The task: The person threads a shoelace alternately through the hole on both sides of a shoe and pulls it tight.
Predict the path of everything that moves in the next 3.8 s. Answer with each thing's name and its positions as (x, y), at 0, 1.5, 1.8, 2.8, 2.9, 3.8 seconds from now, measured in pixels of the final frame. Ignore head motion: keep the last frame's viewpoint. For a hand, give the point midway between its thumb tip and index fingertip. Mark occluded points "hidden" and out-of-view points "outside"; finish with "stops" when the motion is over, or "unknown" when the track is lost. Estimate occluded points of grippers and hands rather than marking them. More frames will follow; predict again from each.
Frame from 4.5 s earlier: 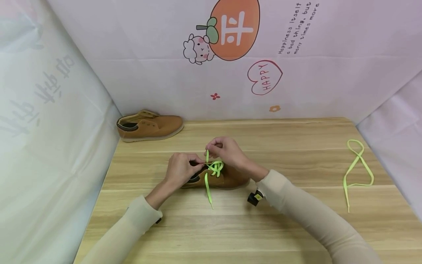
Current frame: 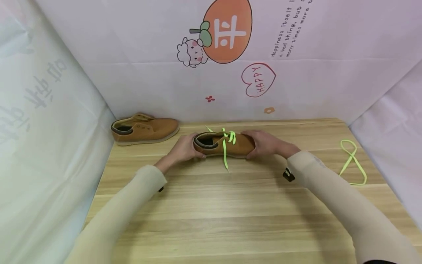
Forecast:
brown leather shoe: (226, 145) (236, 129) stops
neon green shoelace: (229, 138) (240, 121) stops
left hand: (209, 147) (188, 122) (154, 119) (133, 132) (135, 133) (129, 138)
right hand: (248, 145) (236, 121) (210, 118) (176, 126) (177, 127) (176, 132)

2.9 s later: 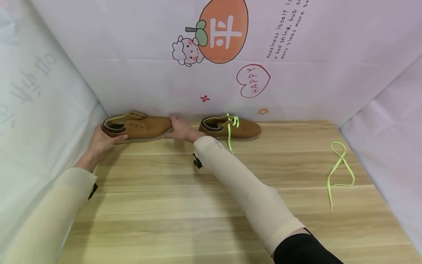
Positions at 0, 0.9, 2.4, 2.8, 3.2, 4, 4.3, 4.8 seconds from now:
brown leather shoe: (138, 128) (139, 131) (201, 158) (212, 164) (213, 170) stops
left hand: (128, 131) (122, 136) (174, 160) (185, 166) (186, 173) (187, 175) (193, 170) (209, 168)
right hand: (171, 126) (170, 131) (233, 158) (243, 165) (246, 169) (247, 168) (258, 166) (293, 172)

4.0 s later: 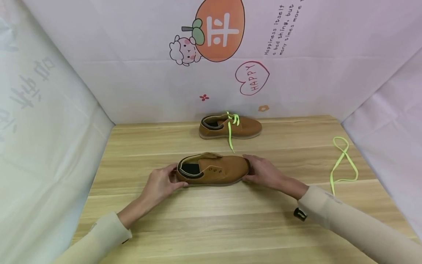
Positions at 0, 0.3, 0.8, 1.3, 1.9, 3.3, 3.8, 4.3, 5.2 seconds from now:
neon green shoelace: (344, 158) (344, 158) (344, 158) (344, 158) (344, 159) (338, 163) (318, 172) (299, 181) (288, 184)
left hand: (188, 175) (193, 169) (209, 167) (215, 170) (221, 169) stops
right hand: (248, 166) (259, 164) (295, 169) (330, 187) (334, 198) (306, 189) (272, 190) (245, 189) (230, 180)

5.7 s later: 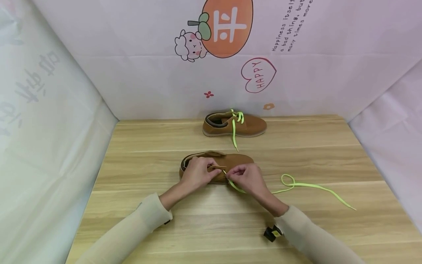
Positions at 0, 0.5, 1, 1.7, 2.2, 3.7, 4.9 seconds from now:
neon green shoelace: (292, 185) (291, 184) (289, 184) (289, 184) (289, 185) (248, 183) (226, 184)
right hand: (232, 177) (231, 176) (231, 174) (228, 173) (228, 175) (263, 135) (281, 123)

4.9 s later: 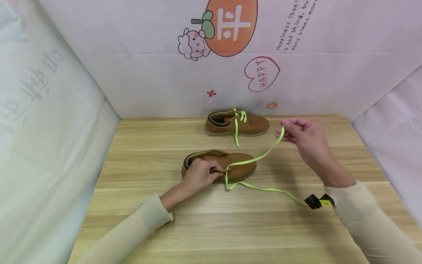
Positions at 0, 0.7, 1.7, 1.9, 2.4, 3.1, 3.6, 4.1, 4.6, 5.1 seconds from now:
left hand: (226, 173) (226, 156) (228, 152) (227, 151) (226, 147) (226, 146) (226, 147) (226, 148) (225, 153) (225, 154)
right hand: (284, 123) (260, 147) (241, 161) (238, 161) (234, 158) (232, 155) (231, 154) (231, 150) (229, 153) (230, 154)

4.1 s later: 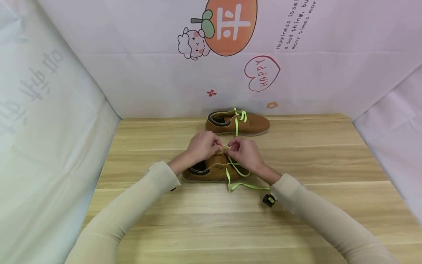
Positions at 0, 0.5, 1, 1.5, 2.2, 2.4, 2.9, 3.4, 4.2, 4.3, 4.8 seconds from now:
neon green shoelace: (229, 179) (229, 179) (229, 179) (229, 179) (230, 178) (230, 178) (227, 172) (226, 165) (226, 160) stops
right hand: (231, 150) (229, 152) (230, 154) (229, 151) (244, 126) (252, 119) (282, 109) (299, 109) (314, 109) stops

